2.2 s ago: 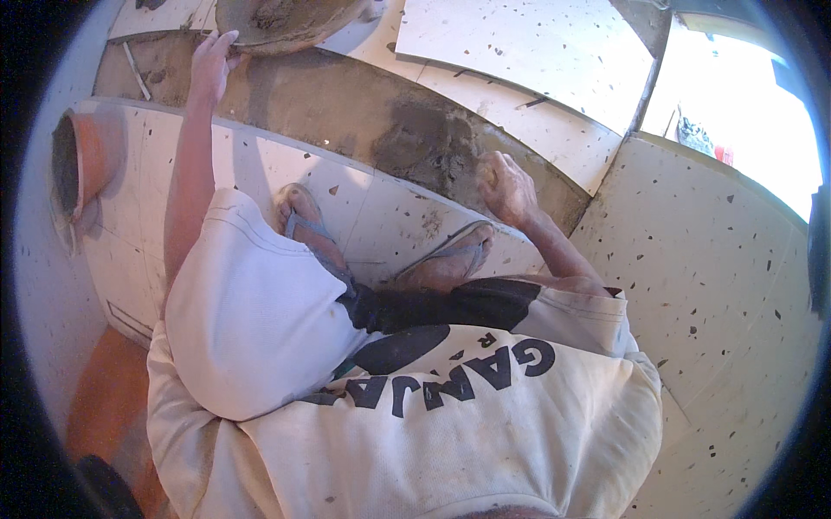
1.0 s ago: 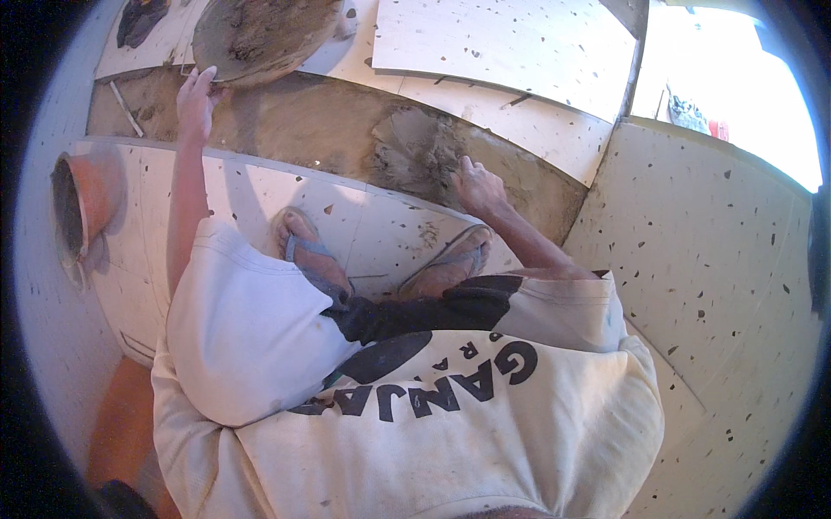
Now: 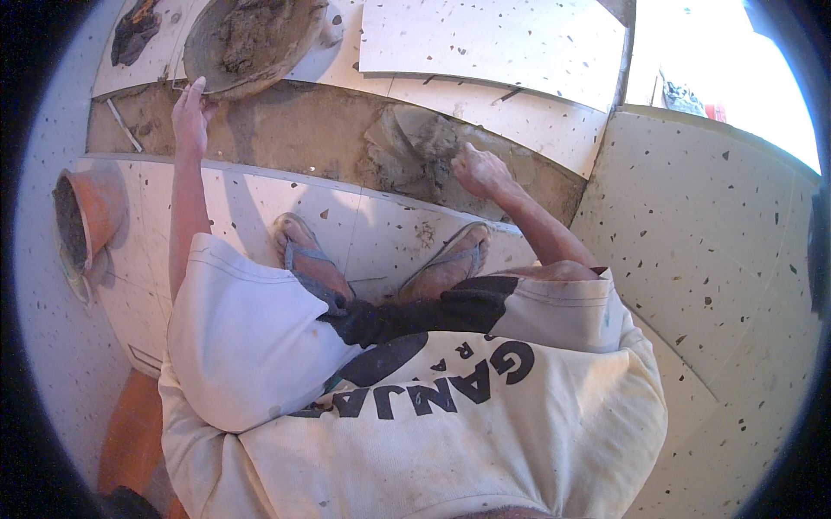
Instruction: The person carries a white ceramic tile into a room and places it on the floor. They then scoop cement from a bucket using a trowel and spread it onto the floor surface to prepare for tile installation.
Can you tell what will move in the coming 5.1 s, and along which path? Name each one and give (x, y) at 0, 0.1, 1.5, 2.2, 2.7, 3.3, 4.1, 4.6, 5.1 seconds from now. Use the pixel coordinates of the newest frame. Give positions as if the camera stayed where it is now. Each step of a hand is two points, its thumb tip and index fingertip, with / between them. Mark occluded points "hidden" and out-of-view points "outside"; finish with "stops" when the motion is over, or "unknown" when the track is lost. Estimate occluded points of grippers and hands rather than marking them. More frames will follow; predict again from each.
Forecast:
steel trowel with wooden handle: (436, 143) (437, 146) (431, 169) (423, 147) (430, 175) (454, 158) (441, 153) (488, 169) (507, 183)
white bucket of cement with wire handle: (257, 42) (256, 43) (250, 59) (250, 51) (251, 51) (254, 45) (245, 35) stops
left hand: (200, 81)/(204, 77) (200, 80)/(205, 76) (199, 82)/(205, 78) (198, 82)/(206, 77) (197, 83)/(206, 79) (195, 83)/(204, 81) (184, 95)/(199, 111) (257, 117)/(248, 122) (322, 112)/(322, 118)
right hand: (457, 161)/(470, 158) (458, 167)/(468, 160) (459, 189)/(458, 175) (444, 163)/(448, 155) (454, 190)/(459, 180) (471, 177)/(481, 172) (452, 171)/(458, 168) (494, 191)/(502, 188) (514, 213)/(521, 205)

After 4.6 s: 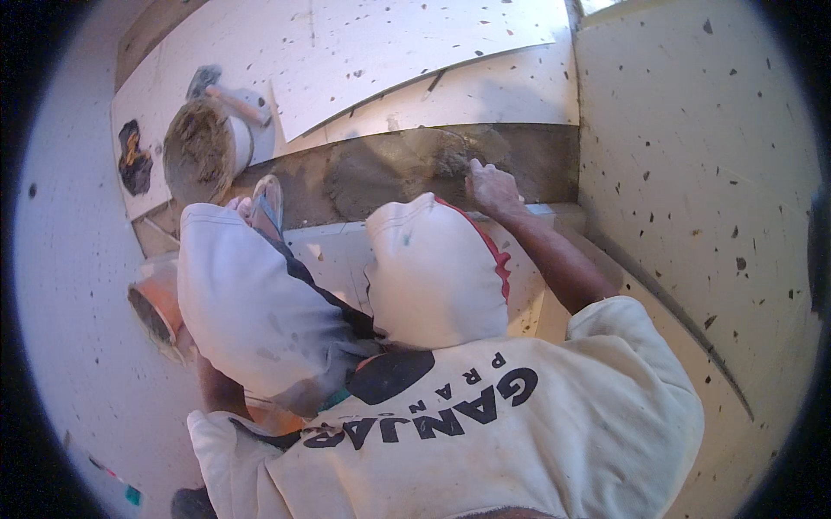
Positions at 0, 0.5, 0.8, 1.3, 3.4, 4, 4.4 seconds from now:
steel trowel with wooden handle: (457, 160) (469, 172) (397, 187) (422, 199) (463, 167) (488, 168) (479, 184)
left hand: (244, 204)/(243, 207) (281, 183)/(290, 183) (258, 71)/(279, 70) (178, 74)/(236, 38) (189, 259)/(218, 194) (208, 260)/(244, 192) (192, 264)/(219, 193)
right hand: (470, 180)/(480, 172) (485, 200)/(493, 188) (409, 220)/(415, 205) (418, 229)/(431, 225) (453, 177)/(442, 178) (462, 177)/(465, 187) (452, 181)/(455, 187)

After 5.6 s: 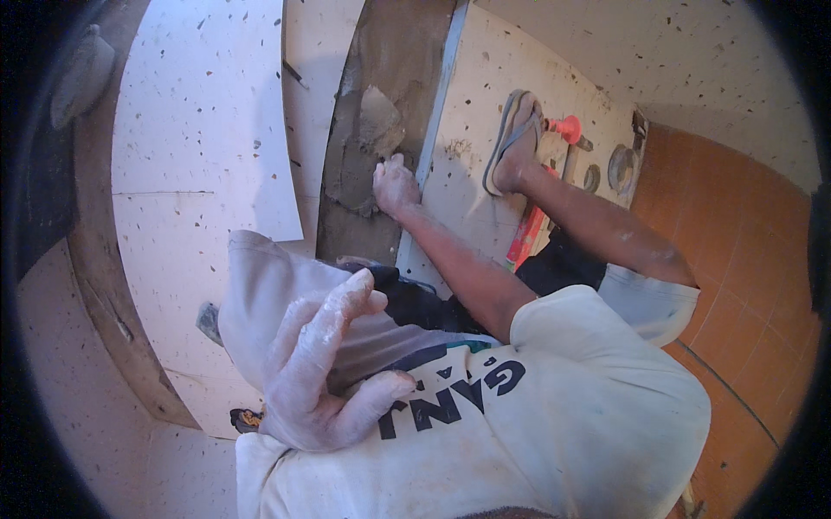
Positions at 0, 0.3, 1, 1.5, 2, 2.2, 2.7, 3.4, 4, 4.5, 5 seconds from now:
steel trowel with wooden handle: (383, 132) (405, 135) (359, 168) (354, 205) (383, 188) (366, 205) (357, 217) (367, 114) (353, 202) (373, 130) (374, 62)
left hand: (410, 408)/(346, 292) (404, 409)/(335, 299) (434, 410)/(375, 319) (448, 408)/(403, 320) (446, 401)/(400, 315) (445, 402)/(405, 312) (454, 412)/(409, 303) (453, 405)/(410, 315) (460, 419)/(420, 325) (448, 408)/(415, 330) (446, 431)/(398, 337)
right hand: (380, 165)/(393, 165) (389, 164)/(401, 166) (373, 204)/(375, 201) (373, 239)/(379, 237) (385, 228)/(389, 230) (378, 243)/(380, 235) (377, 254)/(386, 250) (371, 147)/(378, 150) (368, 247)/(375, 239) (386, 171)/(391, 168) (374, 79)/(376, 87)

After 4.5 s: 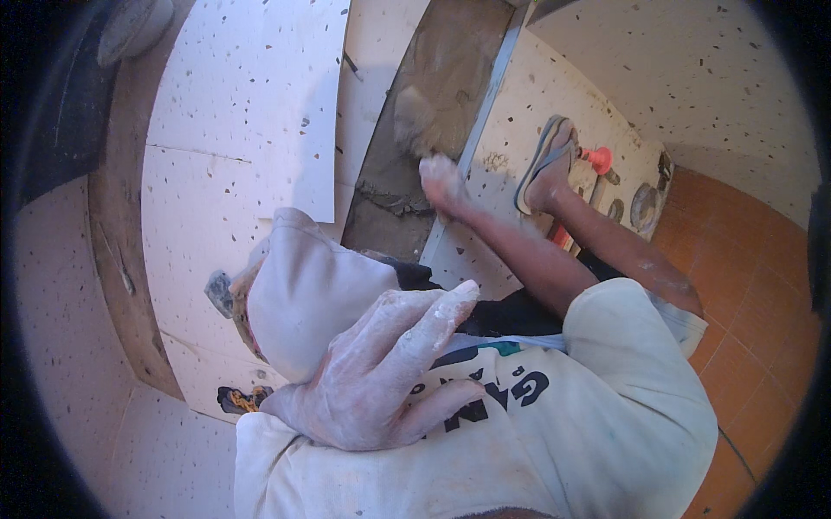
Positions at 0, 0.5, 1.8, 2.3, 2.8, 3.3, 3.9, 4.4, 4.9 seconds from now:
steel trowel with wooden handle: (417, 132) (426, 69) (214, 255) (235, 292) (278, 294) (311, 296) (304, 274) (314, 300) (288, 319)
white bucket of cement with wire handle: (244, 296) (244, 296) (244, 296) (270, 378) (268, 355) (269, 336) (276, 329) (284, 312) (282, 285)
left hand: (476, 387)/(465, 289) (469, 414)/(445, 296) (248, 364)/(244, 369) (269, 349)/(281, 347) (255, 335)/(263, 334) (250, 323)/(259, 322) (249, 332)/(257, 329) (251, 328)/(257, 324) (250, 337)/(258, 335)
right hand: (423, 173)/(428, 171) (424, 85)/(423, 93) (269, 239)/(253, 216) (248, 279)/(251, 270) (313, 262)/(290, 255) (344, 278)/(337, 266) (362, 255)/(329, 244) (357, 279)/(343, 262) (350, 302)/(357, 291)

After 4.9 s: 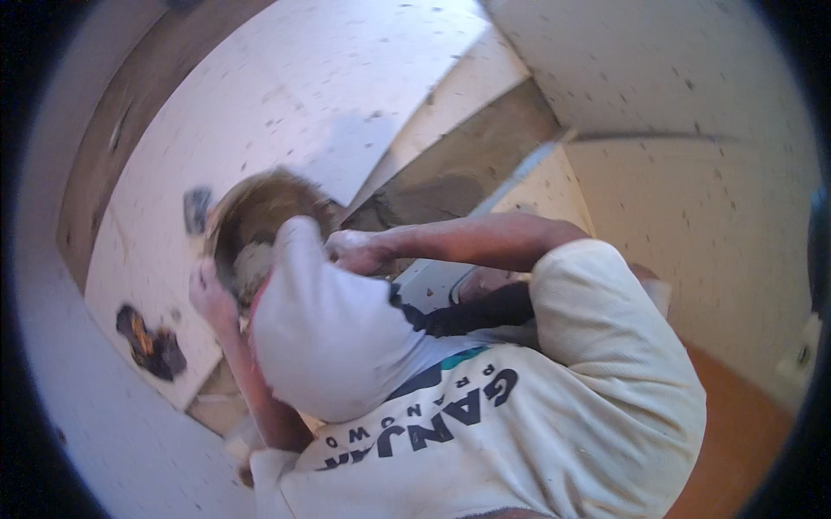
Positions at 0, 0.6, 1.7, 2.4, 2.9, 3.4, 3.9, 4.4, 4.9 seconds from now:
steel trowel with wooden handle: (257, 263) (453, 151) (532, 125) (512, 139) (493, 150) (504, 117) (518, 113) (524, 130) (513, 124)
white bucket of cement with wire handle: (269, 231) (249, 225) (352, 212) stops
left hand: (207, 260)/(212, 265) (182, 282)/(188, 285) (307, 68)/(311, 60) (389, 116)/(382, 109) (416, 111)/(411, 97) (405, 124)/(399, 110) (414, 131)/(405, 110) (423, 131)/(417, 104) (412, 143)/(407, 107)
right hand: (328, 279)/(333, 276) (491, 185)/(487, 191) (515, 139)/(529, 143) (496, 141)/(489, 149) (491, 152)/(479, 157) (501, 116)/(487, 118) (503, 124)/(507, 132) (501, 135)/(501, 138) (496, 137)/(499, 143)

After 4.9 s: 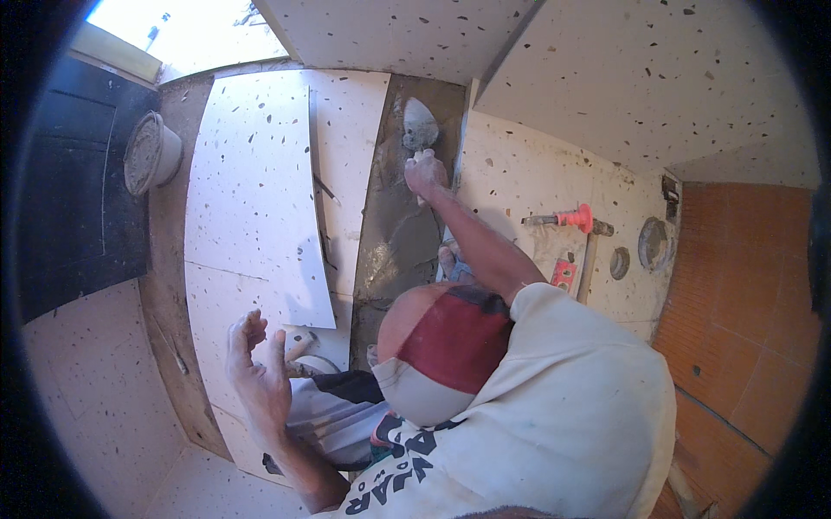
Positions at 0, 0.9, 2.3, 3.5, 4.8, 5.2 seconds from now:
steel trowel with wooden handle: (419, 132) (442, 116) (439, 136) (424, 125) (433, 181) (440, 176)
left hand: (276, 336)/(256, 315) (275, 345)/(248, 313) (280, 347)/(249, 312) (292, 326)/(262, 288) (432, 108)/(431, 106) (437, 111)/(438, 106)
right hand: (414, 160)/(425, 157) (421, 138)/(431, 136) (436, 143)/(425, 157) (415, 135)/(413, 148) (438, 194)/(437, 206) (446, 194)/(448, 206)

